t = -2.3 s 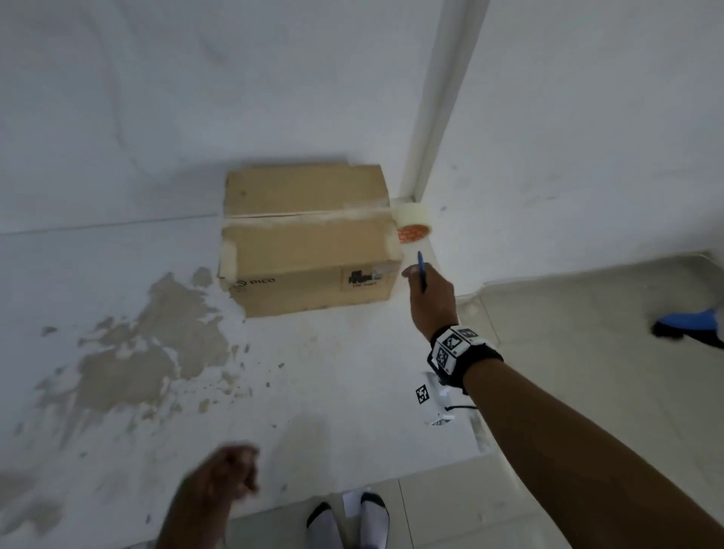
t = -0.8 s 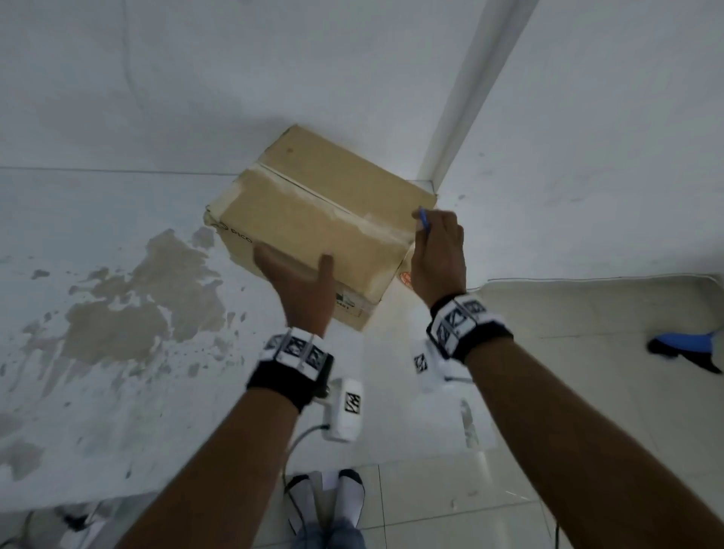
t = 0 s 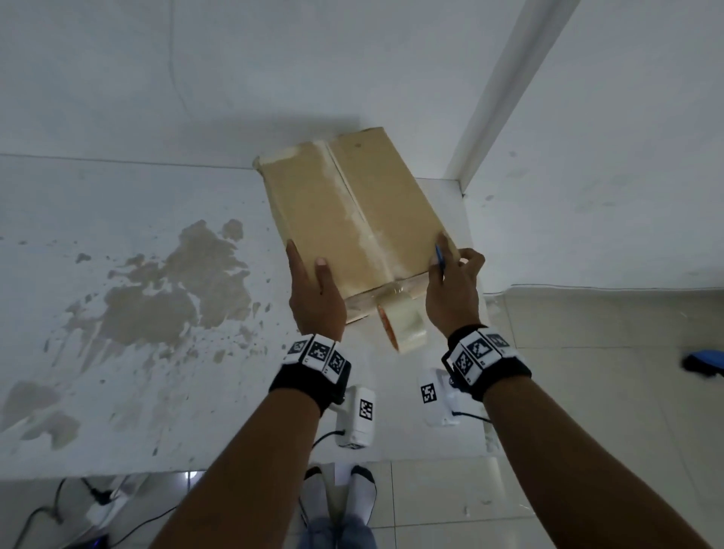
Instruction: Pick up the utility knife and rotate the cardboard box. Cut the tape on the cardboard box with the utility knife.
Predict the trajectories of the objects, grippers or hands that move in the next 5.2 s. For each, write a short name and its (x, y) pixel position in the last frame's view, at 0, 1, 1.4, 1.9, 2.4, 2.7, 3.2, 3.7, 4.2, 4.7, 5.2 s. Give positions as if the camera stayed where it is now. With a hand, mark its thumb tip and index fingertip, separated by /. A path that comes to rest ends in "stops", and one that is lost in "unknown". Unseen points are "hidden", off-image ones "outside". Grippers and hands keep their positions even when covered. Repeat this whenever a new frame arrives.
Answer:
blue utility knife: (440, 259) (423, 292) (379, 327) (351, 336) (342, 324) (352, 322) (378, 292) (372, 286) (367, 307) (356, 304) (388, 317)
roll of beige tape: (402, 324) (345, 329) (345, 329) (345, 329) (345, 329) (345, 329) (345, 329) (344, 326) (344, 332) (344, 334) (338, 342)
left hand: (318, 258)/(288, 240) (291, 235)/(275, 215) (291, 235)/(278, 219) (291, 236)/(280, 221) (290, 236)/(279, 220) (289, 236)/(278, 221) (320, 295)/(303, 314) (347, 301)/(360, 333) (346, 306)/(361, 334) (344, 308)/(361, 335) (338, 317)/(358, 344)
right hand: (435, 260)/(443, 233) (418, 288)/(422, 261) (365, 307)/(354, 314) (342, 320)/(335, 315) (345, 332)/(335, 305) (353, 323)/(340, 312) (385, 295)/(373, 280) (387, 290)/(374, 276) (390, 303)/(370, 294) (382, 301)/(362, 293) (393, 315)/(383, 306)

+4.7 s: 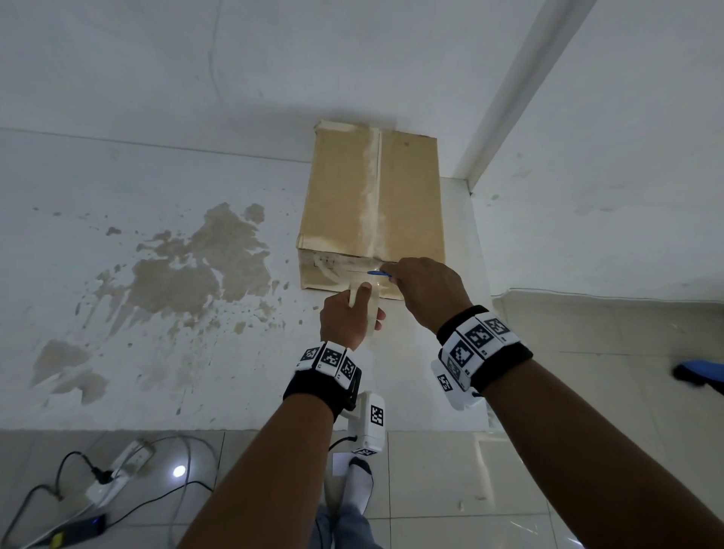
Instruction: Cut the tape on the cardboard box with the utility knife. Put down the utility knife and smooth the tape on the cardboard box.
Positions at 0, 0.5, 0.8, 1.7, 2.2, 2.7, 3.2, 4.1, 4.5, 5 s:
blue utility knife: (379, 273) (408, 285) (373, 281) (444, 361) (452, 368) (438, 362) stops
roll of beige tape: (363, 304) (358, 312) (356, 315) (361, 321) (363, 327) (359, 317) (356, 317) (359, 307) stops
left hand: (364, 281)/(378, 308) (358, 290)/(375, 316) (359, 291)/(372, 309) (362, 299)/(376, 325) (364, 307)/(377, 328) (358, 298)/(373, 321) (354, 300)/(368, 322) (357, 287)/(372, 309) (360, 288)/(377, 313) (358, 286)/(373, 308)
right hand: (401, 274)/(382, 268) (411, 286)/(401, 280) (380, 287)/(367, 275) (435, 353)/(429, 356) (441, 363)/(444, 367) (380, 254)/(376, 235) (377, 260)/(374, 242) (371, 263)/(371, 240) (370, 261)/(374, 245) (364, 265)/(372, 246)

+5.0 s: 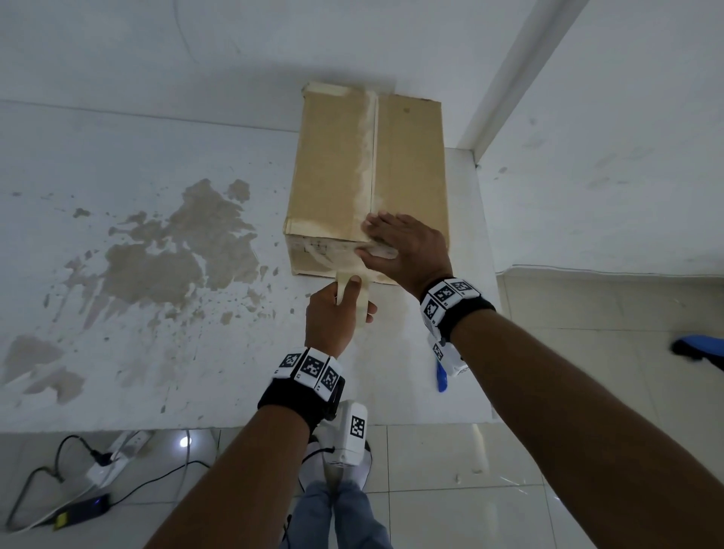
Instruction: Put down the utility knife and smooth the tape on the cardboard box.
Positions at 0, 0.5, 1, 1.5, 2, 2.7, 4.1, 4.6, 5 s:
left hand: (354, 274)/(370, 299) (349, 271)/(366, 295) (349, 273)/(364, 295) (349, 269)/(362, 291) (350, 271)/(364, 290) (341, 271)/(355, 295) (345, 273)/(361, 297) (346, 270)/(363, 295) (341, 273)/(357, 295)
right hand: (360, 251)/(368, 229) (350, 254)/(369, 235) (354, 254)/(370, 230) (359, 249)/(369, 232) (359, 250)/(369, 232) (368, 256)/(370, 224) (374, 248)/(369, 228) (357, 245)/(369, 225) (356, 247)/(366, 204)

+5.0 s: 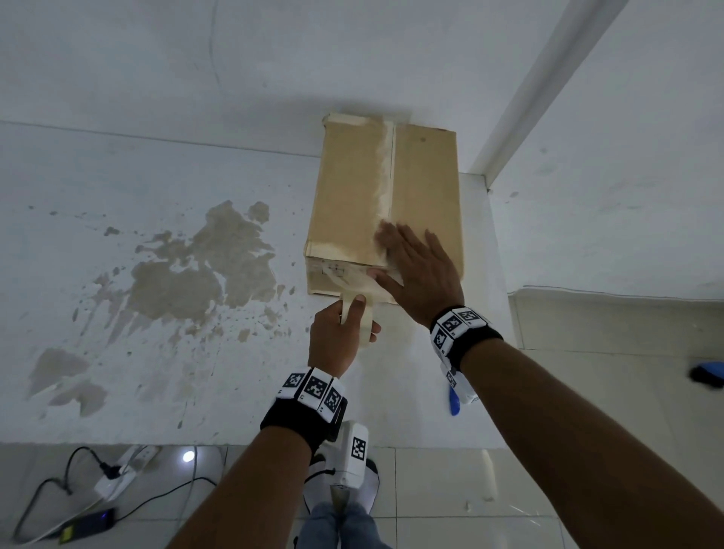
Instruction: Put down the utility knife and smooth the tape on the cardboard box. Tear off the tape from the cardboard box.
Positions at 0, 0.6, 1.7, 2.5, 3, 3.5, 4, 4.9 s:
roll of beige tape: (359, 318) (364, 312) (415, 212) (405, 204) (415, 204) (417, 198) (420, 200) (392, 177)
left hand: (357, 294)/(372, 316) (364, 289)/(378, 315) (404, 188)/(434, 210) (406, 160)/(425, 196) (408, 178)/(429, 200) (406, 161)/(421, 189) (414, 147)/(434, 178) (377, 157)/(394, 182)
right hand: (372, 270)/(383, 229) (376, 276)/(385, 232) (420, 158)/(413, 143) (409, 125)/(407, 139) (414, 120)/(422, 131) (429, 102)/(429, 121) (409, 128)/(407, 148) (380, 157)/(460, 142)

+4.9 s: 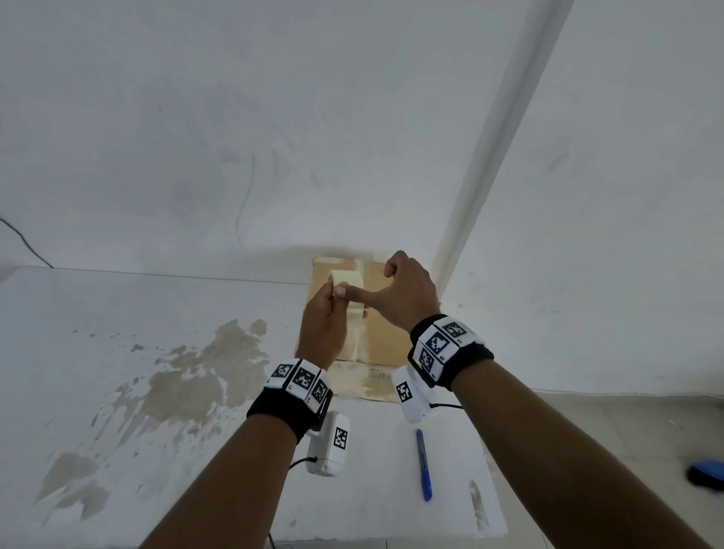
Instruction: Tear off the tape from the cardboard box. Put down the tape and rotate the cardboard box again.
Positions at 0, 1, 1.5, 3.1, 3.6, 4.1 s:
roll of beige tape: (350, 297) (360, 309) (360, 313) (370, 304) hidden hidden
left hand: (340, 286)/(352, 299) (353, 288)/(366, 304) (356, 293)/(366, 307) (333, 278)/(353, 296) unknown
right hand: (340, 286)/(386, 276) (356, 272)/(361, 280) (366, 266)/(362, 276) (382, 278)/(376, 287) unknown

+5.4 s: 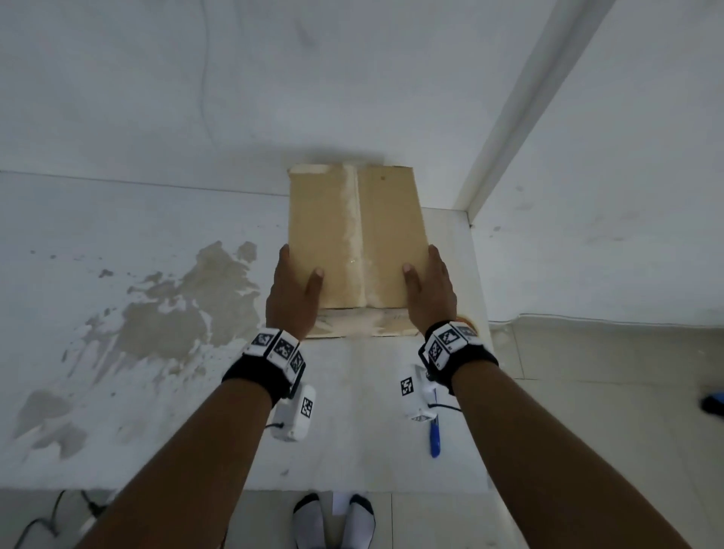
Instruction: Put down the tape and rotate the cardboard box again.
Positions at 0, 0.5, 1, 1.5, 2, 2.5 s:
brown cardboard box: (356, 249) (346, 246) (350, 244) (358, 241) (359, 237) (361, 231)
left hand: (319, 266)/(286, 245) (323, 270)/(282, 248) (313, 258)/(296, 228) (308, 246)/(281, 229) (278, 235)/(274, 230) (285, 237)/(279, 235)
right hand: (410, 263)/(433, 246) (387, 250)/(399, 221) (332, 318)/(353, 257) (383, 292)/(398, 237) (441, 255)/(429, 258) (448, 244)/(432, 262)

